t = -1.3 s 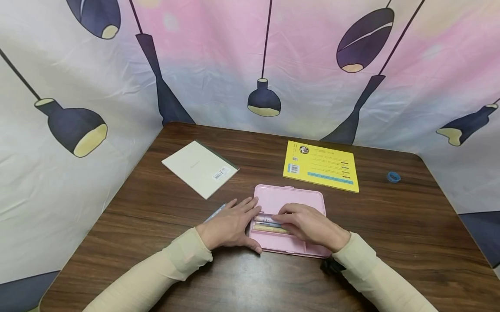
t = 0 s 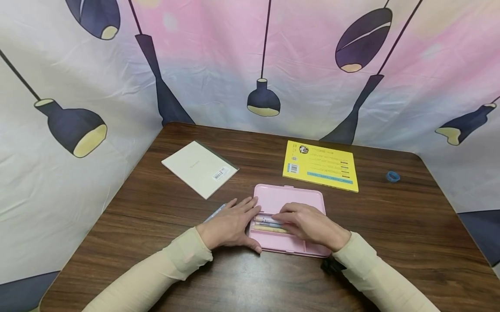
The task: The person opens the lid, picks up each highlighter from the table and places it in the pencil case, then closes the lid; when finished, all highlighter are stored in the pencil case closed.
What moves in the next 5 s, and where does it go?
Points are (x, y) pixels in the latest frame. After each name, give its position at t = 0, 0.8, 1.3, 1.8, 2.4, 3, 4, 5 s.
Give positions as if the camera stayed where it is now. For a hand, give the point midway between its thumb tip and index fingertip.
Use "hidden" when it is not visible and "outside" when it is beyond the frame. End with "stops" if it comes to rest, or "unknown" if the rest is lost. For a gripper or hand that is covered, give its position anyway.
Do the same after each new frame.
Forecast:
right hand: (271, 224) (299, 229) (302, 231) stops

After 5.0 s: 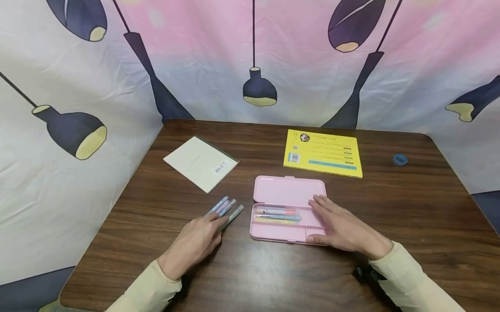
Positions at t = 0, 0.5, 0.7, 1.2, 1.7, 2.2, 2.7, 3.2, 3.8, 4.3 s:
green highlighter pen: (230, 219) (236, 210) (242, 208) (273, 213) (281, 216) (283, 218) (282, 217) (280, 217) stops
left hand: (217, 226) (222, 218) (231, 216) (260, 220) (268, 220) (267, 218) (265, 218) (261, 217) (233, 214) (213, 224)

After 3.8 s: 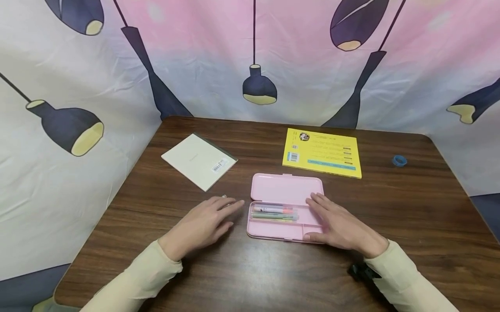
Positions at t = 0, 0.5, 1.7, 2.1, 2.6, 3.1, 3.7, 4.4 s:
gray-blue highlighter pen: (225, 209) (225, 209) (224, 211) (224, 212) (224, 213) (225, 215) (231, 208) (267, 216)
left hand: (230, 213) (210, 223) (216, 221) (217, 220) (216, 218) (216, 217) (220, 213) (254, 222)

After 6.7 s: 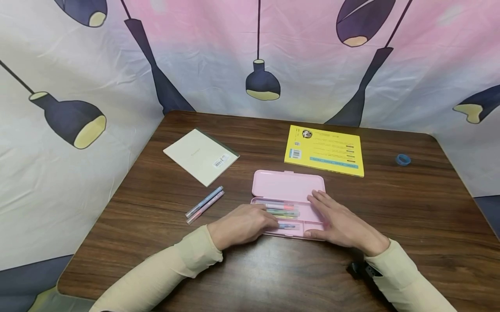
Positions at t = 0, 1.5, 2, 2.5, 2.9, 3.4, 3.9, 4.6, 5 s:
lilac highlighter pen: (206, 208) (206, 208) (207, 206) (209, 206) (210, 207) (218, 208) (242, 207) (280, 225) (281, 227)
left hand: (265, 232) (192, 213) (191, 216) (192, 217) (192, 217) (200, 215) (222, 215) (260, 228) (260, 230)

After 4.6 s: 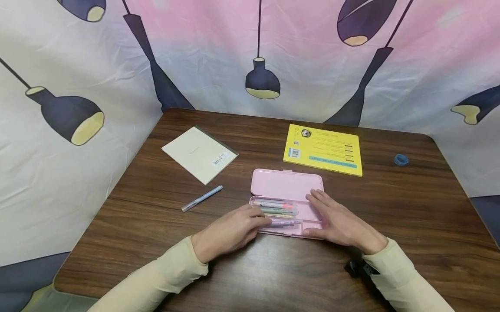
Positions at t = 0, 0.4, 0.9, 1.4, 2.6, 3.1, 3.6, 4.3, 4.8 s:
left hand: (259, 226) (259, 229) (258, 229) (255, 230) (251, 223) (222, 211) (201, 201) (191, 200) (191, 200)

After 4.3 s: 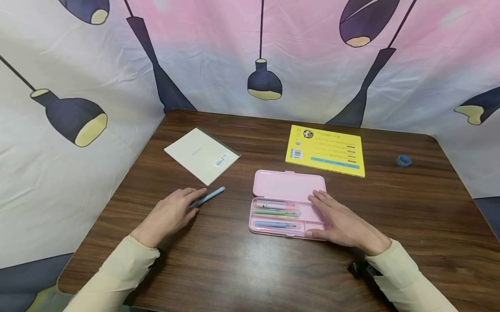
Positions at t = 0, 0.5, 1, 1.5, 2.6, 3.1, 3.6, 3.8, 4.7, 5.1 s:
light blue highlighter pen: (207, 198) (208, 198) (209, 197) (210, 196) (269, 208) (284, 222) (284, 224) stops
left hand: (193, 200) (194, 201) (192, 202) (193, 203) (252, 213) (267, 223) (264, 226) stops

